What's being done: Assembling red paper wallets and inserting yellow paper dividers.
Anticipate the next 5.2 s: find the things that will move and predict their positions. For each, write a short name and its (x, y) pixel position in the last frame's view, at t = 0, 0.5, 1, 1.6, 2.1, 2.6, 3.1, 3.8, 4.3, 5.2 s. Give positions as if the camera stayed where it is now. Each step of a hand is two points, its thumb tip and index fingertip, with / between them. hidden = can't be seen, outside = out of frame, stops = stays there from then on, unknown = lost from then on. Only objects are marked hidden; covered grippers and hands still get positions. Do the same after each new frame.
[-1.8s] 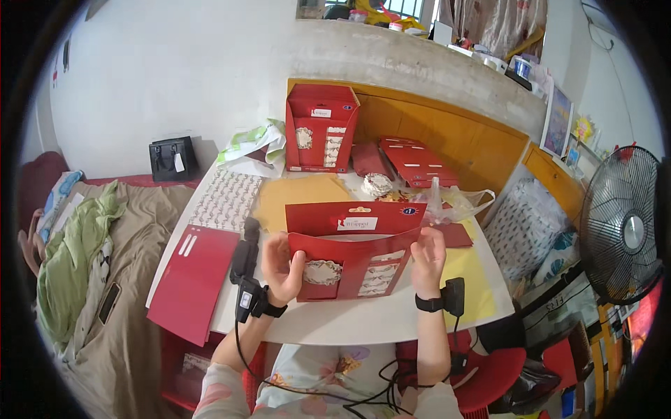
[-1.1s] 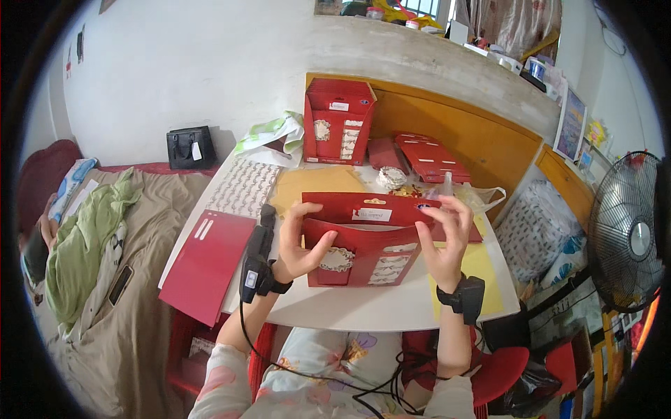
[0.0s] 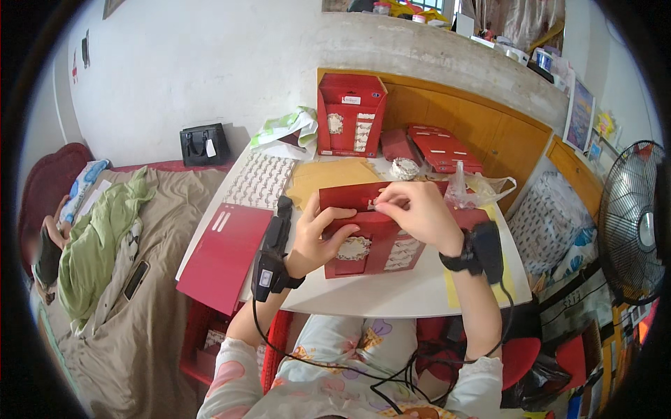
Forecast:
red wallet pack with white decorations: (377, 230) (375, 228) (373, 232) (381, 230) (376, 229) (379, 228) (381, 227) (383, 232) (399, 231) (411, 255)
left hand: (353, 230)/(352, 212) (351, 229)/(347, 215) (355, 228)/(355, 218) (343, 231)/(345, 223) (331, 226)/(331, 218) (330, 229)/(321, 222) (341, 223)/(326, 215) (349, 242)/(335, 230) (376, 271)/(366, 258) (390, 301)/(384, 294)
right hand: (381, 206)/(381, 204) (403, 222)/(402, 206) (387, 225)/(385, 220) (427, 217)/(428, 210) (425, 217)/(425, 211) (430, 218)/(429, 213) (426, 220)/(430, 213) (398, 223)/(399, 211) (391, 262)/(399, 251) (407, 292)/(420, 277)

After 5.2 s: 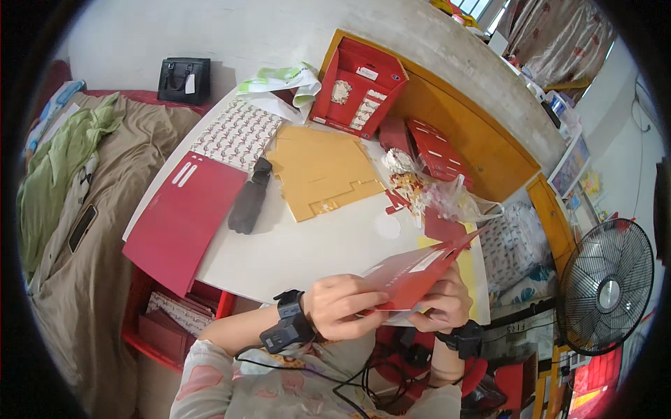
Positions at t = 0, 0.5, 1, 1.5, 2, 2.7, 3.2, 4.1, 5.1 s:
red wallet pack with white decorations: (414, 272) (415, 275) (386, 255) (375, 214) (362, 202) (388, 240) (386, 238) (381, 230) (388, 242)
left hand: (380, 316)/(381, 313) (379, 315)/(379, 312) (368, 295)/(364, 291) (344, 242)/(331, 224) (339, 237)/(326, 212) (341, 268)/(345, 244) (341, 268)/(346, 243) (345, 267)/(343, 239) (347, 271)/(346, 247)
right hand: (397, 308)/(420, 299) (398, 309)/(420, 297) (388, 283)/(399, 281) (379, 236)/(391, 228) (374, 215)/(383, 207) (388, 262)/(396, 254) (391, 259)/(398, 250) (377, 256)/(382, 241) (420, 253)/(439, 242)

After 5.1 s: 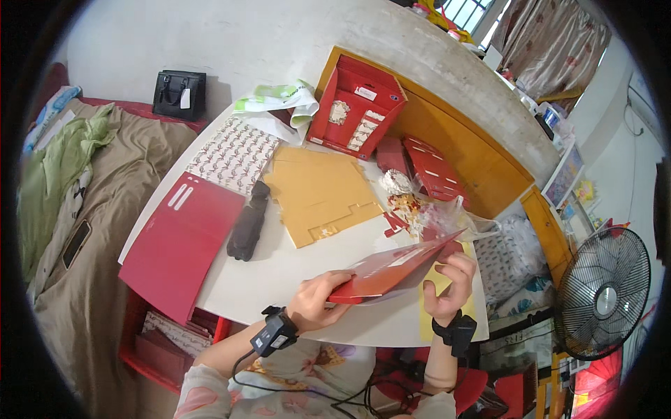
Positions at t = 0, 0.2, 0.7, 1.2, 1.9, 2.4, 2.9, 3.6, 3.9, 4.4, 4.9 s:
red wallet pack with white decorations: (390, 269) (388, 271) (387, 279) (382, 261) (381, 273) (382, 268) stops
left hand: (350, 297)/(349, 275) (349, 298)/(347, 276) (346, 300)/(343, 277) (338, 272)/(324, 233) (344, 259)/(345, 247) (343, 247)/(340, 248) (344, 240)/(337, 240) (347, 253)/(353, 238) (345, 254)/(348, 236) (353, 262)/(364, 244) (352, 260)/(359, 248)
right hand: (422, 278)/(441, 267) (423, 282)/(439, 270) (421, 274)/(444, 265) (416, 276)/(429, 261) (388, 270)/(396, 259) (431, 263)/(437, 257) (436, 259)/(436, 259) (428, 265)/(430, 254) (427, 262)/(428, 251) (419, 267)/(421, 254) (418, 267)/(419, 257)

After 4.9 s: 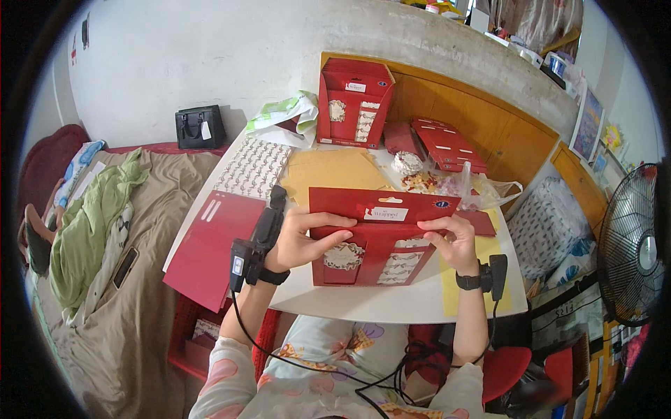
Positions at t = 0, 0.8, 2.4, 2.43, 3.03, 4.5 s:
red wallet pack with white decorations: (377, 237) (377, 241) (378, 245) (377, 245) (376, 245) (414, 52)
left hand: (347, 235)/(352, 223) (349, 232)/(351, 226) (352, 244)/(353, 235) (352, 243)/(353, 235) (350, 240)/(352, 234) (360, 151)/(352, 131)
right hand: (422, 237)/(420, 226) (413, 237)/(411, 229) (388, 238)/(386, 235) (388, 237)/(387, 235) (408, 234)/(407, 230) (460, 54)/(465, 46)

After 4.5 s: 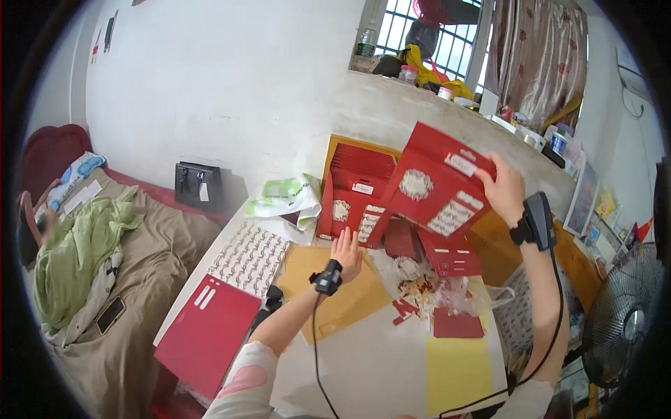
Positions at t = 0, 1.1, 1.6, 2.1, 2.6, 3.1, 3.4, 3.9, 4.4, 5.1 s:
red wallet pack with white decorations: (438, 183) (382, 157) (365, 191) (363, 211) stops
flat red wallet sleeve with white strips: (451, 251) (451, 251) (451, 251) (451, 251) (451, 251) (451, 251) (448, 244) (453, 239) (466, 273) (366, 324)
left hand: (362, 252)/(356, 230) (366, 236)/(364, 214) (366, 245)/(359, 229) (357, 247)/(352, 243) (360, 246)/(361, 219) (366, 270)/(365, 252) (372, 294)/(372, 277) (369, 302)/(367, 292) (355, 281)/(380, 302) (321, 315)/(325, 312)
right hand: (480, 174)/(486, 164) (404, 129)/(406, 117) (385, 169)/(383, 154) (381, 196)/(383, 183) (401, 208)/(389, 185) (435, 268)/(446, 249) (433, 277)/(448, 257) (458, 256)/(460, 257) (519, 303)/(518, 296) (423, 330)/(425, 317)

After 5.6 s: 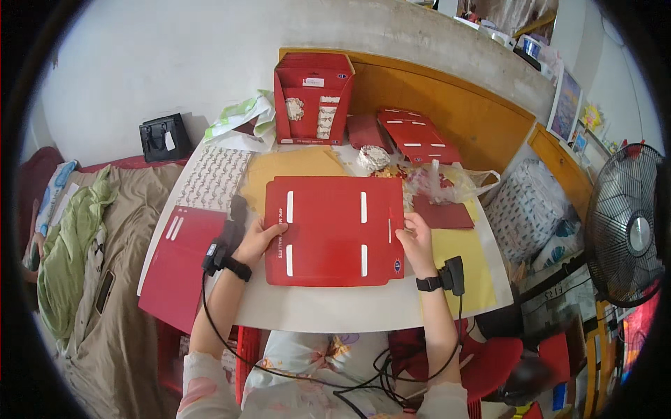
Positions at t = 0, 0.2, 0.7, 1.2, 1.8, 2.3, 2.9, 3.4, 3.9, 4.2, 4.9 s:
flat red wallet sleeve with white strips: (333, 230) (332, 234) (324, 235) (318, 238) (295, 221) (310, 242) (323, 296) (333, 302) (333, 302) (333, 302) (332, 293)
stack of golden-yellow paper dividers: (294, 168) (294, 168) (294, 168) (294, 168) (294, 168) (294, 168) (294, 168) (294, 168) (295, 185) stops
left hand: (285, 226)/(289, 221) (284, 227)/(288, 220) (277, 225)/(282, 219) (274, 225)/(277, 218) (246, 211)/(251, 207) (261, 218)/(267, 214) (276, 283)/(261, 262) (304, 250)/(303, 231) (296, 232)/(282, 204) (296, 228)/(287, 210) (331, 285)/(320, 246)
right hand: (396, 230)/(397, 216) (395, 233)/(396, 220) (396, 229)/(391, 222) (390, 236)/(385, 231) (387, 276)/(386, 278) (402, 209)/(402, 210) (392, 233)/(389, 228) (377, 259)/(380, 235) (369, 295)/(372, 264) (369, 295)/(372, 265) (366, 277)/(366, 253)

